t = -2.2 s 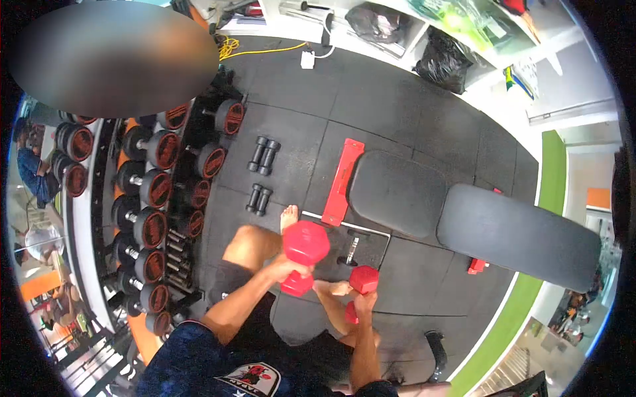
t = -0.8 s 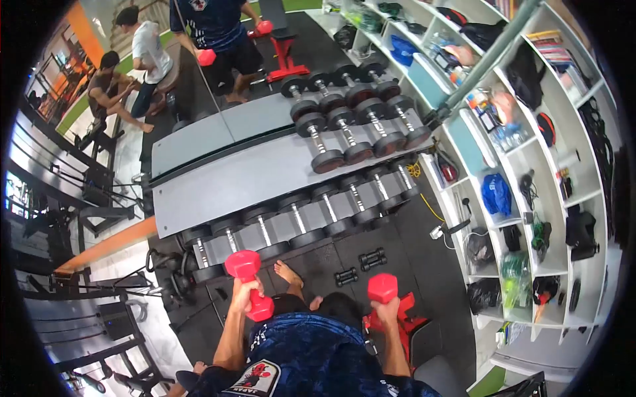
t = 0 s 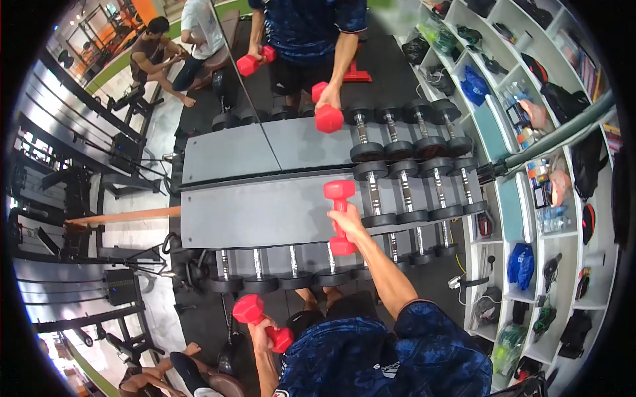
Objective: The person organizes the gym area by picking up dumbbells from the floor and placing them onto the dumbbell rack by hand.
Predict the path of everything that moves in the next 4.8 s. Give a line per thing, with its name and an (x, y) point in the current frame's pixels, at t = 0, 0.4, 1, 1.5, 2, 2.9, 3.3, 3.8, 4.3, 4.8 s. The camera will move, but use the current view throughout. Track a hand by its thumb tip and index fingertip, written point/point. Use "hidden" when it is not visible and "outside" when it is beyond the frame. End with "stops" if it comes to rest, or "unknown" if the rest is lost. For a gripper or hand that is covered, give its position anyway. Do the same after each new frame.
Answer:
red hex dumbbell: (263, 324) (264, 319) (291, 239) (315, 202) stops
red hex dumbbell: (341, 217) (343, 199) stops
left hand: (269, 321)/(267, 318) (269, 316)/(266, 311) (300, 232)/(298, 232) (324, 197)/(322, 197) (325, 196)/(324, 198) (328, 190)/(326, 197) (335, 303)/(333, 297) (348, 383)/(351, 369) (357, 393)/(357, 379) (360, 381)/(358, 371)
right hand: (330, 212)/(334, 212) (332, 197)/(335, 197) (335, 196)/(337, 196) (335, 196)/(336, 196) (335, 195)/(337, 199) (327, 391)/(326, 390) (307, 391)/(307, 393) outside outside outside/(348, 396)

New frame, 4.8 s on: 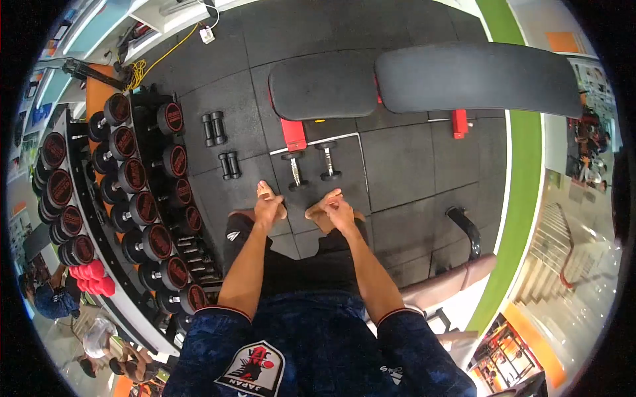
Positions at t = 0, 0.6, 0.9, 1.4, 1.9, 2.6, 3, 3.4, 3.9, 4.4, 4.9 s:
round black dumbbell with chrome handle: (295, 172) (295, 169) (295, 174) (284, 175) (216, 294) (191, 358) (177, 356) (172, 356) (171, 358) (142, 333) (132, 314)
round black dumbbell with chrome handle: (329, 161) (328, 161) (328, 162) (331, 167) (312, 219) (153, 271) (113, 311) (114, 310) (114, 297) stops
left hand: (281, 196)/(269, 195) (302, 163)/(299, 167) (300, 169)/(299, 172) (292, 171)/(288, 176) (217, 292)/(216, 294) (180, 356)/(184, 360) (165, 354)/(168, 356) (162, 354)/(166, 358) (162, 355)/(164, 359) (132, 332)/(135, 336) (123, 315)/(124, 317)
right hand: (325, 205)/(328, 203) (318, 158)/(330, 155) (321, 157)/(326, 159) (324, 163)/(325, 166) (290, 224)/(290, 213) (149, 286)/(147, 277) (112, 322)/(112, 319) (113, 319)/(114, 317) (115, 306)/(115, 305) stops

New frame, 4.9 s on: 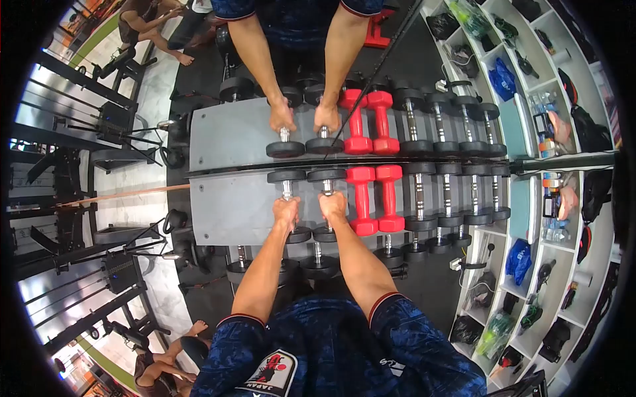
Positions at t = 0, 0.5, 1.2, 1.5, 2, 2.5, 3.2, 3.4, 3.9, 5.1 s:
round black dumbbell with chrome handle: (289, 205) (289, 207) (284, 199) (279, 186) (290, 209) stops
black coated hex dumbbell: (397, 269) (397, 269) (397, 269) (397, 269) (397, 269) (397, 269) (397, 269) (397, 269) (398, 269) (397, 329)
black coated hex dumbbell: (395, 277) (395, 277) (395, 277) (395, 277) (395, 277) (395, 277) (395, 277) (395, 277) (398, 277) (422, 335)
left hand: (299, 199)/(295, 202) (297, 200)/(296, 206) (295, 197)/(295, 202) (295, 189)/(294, 193) (313, 246)/(298, 239) (373, 354)/(380, 350) (406, 310)/(408, 304) (410, 299)/(408, 294) (396, 275)/(400, 268) (404, 341)/(401, 332)
right hand: (322, 195)/(322, 200) (322, 196)/(324, 201) (332, 210)/(351, 199) (356, 329)/(361, 324) (324, 376)/(326, 376) (372, 367)/(373, 366) (411, 336)/(412, 334) (404, 310)/(405, 308) (399, 276)/(397, 281) (419, 339)/(419, 336)

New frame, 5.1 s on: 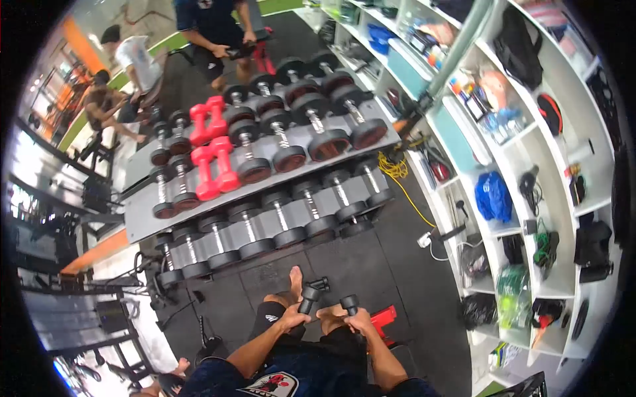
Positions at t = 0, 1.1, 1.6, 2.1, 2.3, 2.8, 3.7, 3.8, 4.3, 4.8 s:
black coated hex dumbbell: (305, 308) (168, 283) (151, 273) (133, 274) (132, 258) (139, 210) (149, 206) (147, 204) stops
black coated hex dumbbell: (353, 315) (194, 248) (137, 214) (153, 199) stops
left hand: (309, 319)/(307, 309) (170, 285)/(168, 282) (151, 274)/(151, 271) (135, 273)/(135, 273) (131, 254)/(134, 256) (137, 206)/(138, 213) (149, 203)/(144, 204) (147, 203)/(143, 203) (144, 217)/(139, 210) (161, 245)/(152, 232)
right hand: (346, 320)/(348, 318) (185, 251)/(190, 248) (129, 215)/(132, 214) (143, 197)/(151, 199) (147, 197)/(152, 200) (149, 197)/(157, 193) (149, 227)/(147, 220) (164, 243)/(166, 237) (235, 286)/(236, 283) (279, 338)/(281, 334)

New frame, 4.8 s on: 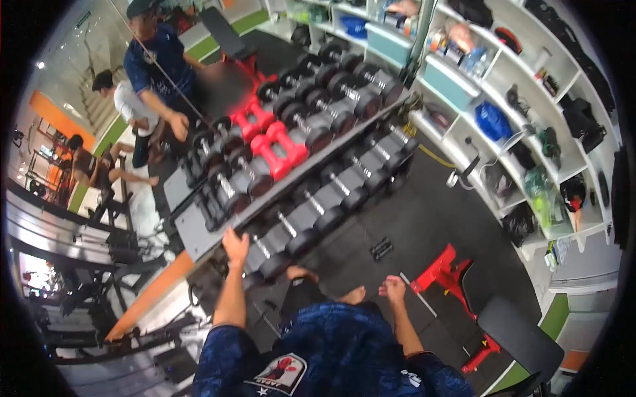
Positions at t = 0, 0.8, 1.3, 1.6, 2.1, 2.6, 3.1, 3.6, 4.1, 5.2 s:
small black dumbbell: (380, 246) (380, 246) (380, 246) (380, 246) (380, 243) (385, 251) (379, 257) (322, 260) (258, 254) (186, 258)
small black dumbbell: (384, 251) (384, 251) (384, 251) (384, 251) (385, 250) (391, 255) (392, 252) (352, 235) (271, 224) (196, 220)
left hand: (244, 235)/(231, 226) (365, 243)/(362, 241) (379, 258)/(376, 254) (379, 248)/(376, 245) (385, 247)/(380, 242) (389, 248)/(381, 249) (386, 249)/(372, 256) (324, 251)/(320, 257) (255, 250)/(260, 249) (189, 255)/(193, 257)
right hand: (388, 281)/(388, 277) (427, 273)/(426, 269) (415, 252)/(413, 252) (388, 252)/(390, 254) (390, 248)/(383, 250) (385, 252)/(391, 254) (386, 250)/(392, 252) (343, 239)/(348, 238) (263, 226)/(267, 226) (190, 222)/(197, 214)

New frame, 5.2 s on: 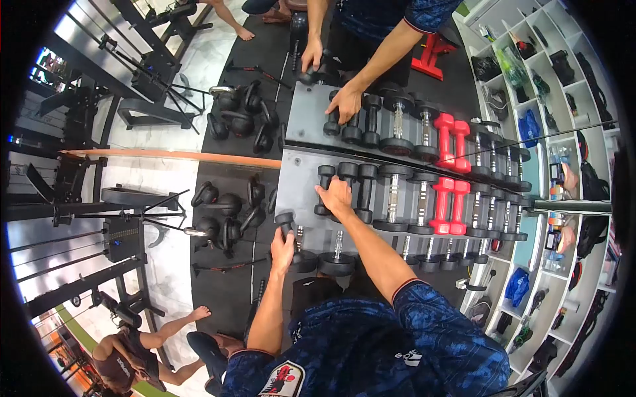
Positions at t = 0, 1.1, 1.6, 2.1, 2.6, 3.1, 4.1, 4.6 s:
small black dumbbell: (289, 238) (311, 186) (328, 197) (328, 197) (328, 197) hidden hidden hidden
left hand: (290, 231)/(286, 228) (315, 184)/(300, 173) (316, 184)/(303, 178) (301, 208)/(285, 202) (394, 287)/(396, 277) (426, 284)/(423, 281) (424, 297)/(420, 298) (429, 302)/(423, 301)
right hand: (318, 187)/(332, 184) (347, 225)/(346, 211) (487, 376)/(494, 377) outside outside (498, 354)/(500, 346) (534, 296)/(533, 295) (469, 330)/(463, 331)

